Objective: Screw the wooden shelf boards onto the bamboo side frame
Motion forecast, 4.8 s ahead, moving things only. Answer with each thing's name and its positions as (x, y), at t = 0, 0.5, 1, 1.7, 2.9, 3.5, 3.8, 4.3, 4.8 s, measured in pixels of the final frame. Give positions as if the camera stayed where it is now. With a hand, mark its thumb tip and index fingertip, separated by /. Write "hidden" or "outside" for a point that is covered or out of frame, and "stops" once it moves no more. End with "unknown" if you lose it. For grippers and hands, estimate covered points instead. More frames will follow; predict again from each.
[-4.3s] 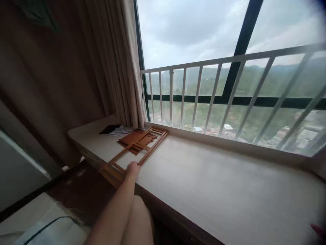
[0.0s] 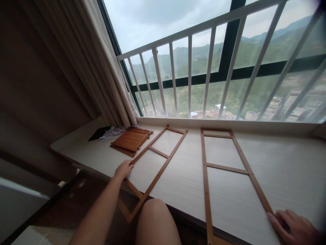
wooden shelf board: (131, 139) (131, 139) (133, 138) (128, 128) outside outside outside outside (235, 240)
left hand: (133, 165)/(132, 161) (134, 161)/(131, 159) (138, 147)/(137, 149) (136, 137)/(135, 141) unknown

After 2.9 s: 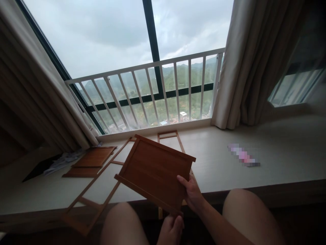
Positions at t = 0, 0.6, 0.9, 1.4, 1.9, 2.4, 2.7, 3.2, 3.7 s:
bamboo side frame: (172, 146) (172, 146) (172, 146) (172, 146) (172, 146) (173, 157) (173, 154) (180, 148) hidden
wooden shelf board: (155, 174) (165, 188) (169, 195) (169, 200) (155, 188) (133, 182) (131, 183) (140, 182) (151, 181)
right hand: (179, 175)/(176, 169) (194, 181)/(190, 176) (198, 177)/(193, 171) (195, 180)/(190, 176) (198, 178)/(199, 176) (198, 200)/(197, 201) (207, 199)/(202, 193) (220, 172)/(219, 185) unknown

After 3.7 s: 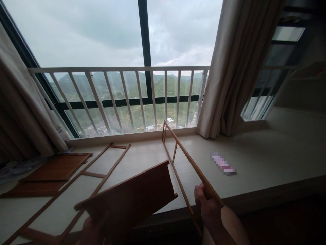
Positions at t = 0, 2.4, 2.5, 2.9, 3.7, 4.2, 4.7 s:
bamboo side frame: hidden (159, 168) (161, 169) (161, 169) (158, 168) (150, 159) (159, 149)
wooden shelf board: (131, 200) hidden (104, 205) (140, 187) (224, 196) (217, 188) (198, 171)

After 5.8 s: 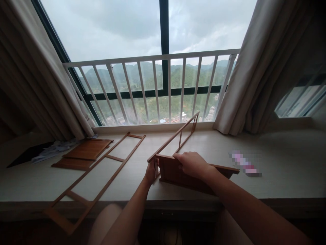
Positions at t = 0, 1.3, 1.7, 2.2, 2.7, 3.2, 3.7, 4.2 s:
bamboo side frame: (179, 140) (178, 160) (188, 190) (195, 163) (194, 162) (194, 162) (195, 161) (199, 157)
wooden shelf board: (193, 176) (165, 95) (188, 158) (193, 175) (187, 176) (190, 175) (186, 174) (164, 162)
left hand: (152, 157)/(158, 164) (173, 176)/(168, 185) (184, 194)/(180, 199) (180, 208)/(182, 204) (179, 209)/(184, 208) (176, 186)/(173, 184) (172, 165)/(168, 170) (155, 172)/(154, 173)
right hand: (181, 166)/(178, 161) (173, 76)/(178, 70) (202, 141)/(202, 143) (212, 165)/(213, 167) (208, 169)/(211, 168) (213, 207)/(212, 210) (207, 202)/(200, 201) (217, 199)/(209, 197)

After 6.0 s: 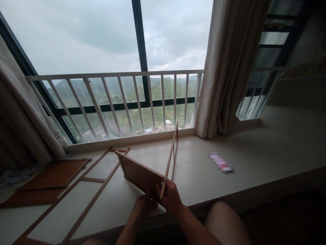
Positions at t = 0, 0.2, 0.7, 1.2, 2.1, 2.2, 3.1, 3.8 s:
wooden shelf board: (140, 176) (140, 176) (137, 173) (135, 178) (132, 180) stops
right hand: (158, 186)/(157, 182) (159, 186)/(157, 183) (160, 186)/(159, 183) (160, 185)/(163, 189) (158, 185)/(160, 185) (158, 185)/(161, 187) stops

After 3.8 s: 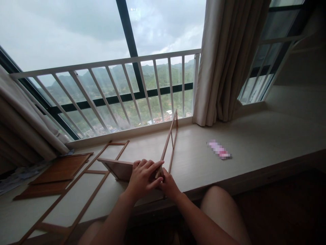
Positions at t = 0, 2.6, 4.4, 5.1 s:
bamboo side frame: (171, 141) (172, 140) (169, 165) (167, 145)
wooden shelf board: (125, 171) (138, 166) (145, 174) (138, 177)
right hand: (154, 180)/(157, 175) (180, 181)/(180, 172) (158, 175)/(163, 169) (155, 176)/(159, 172)

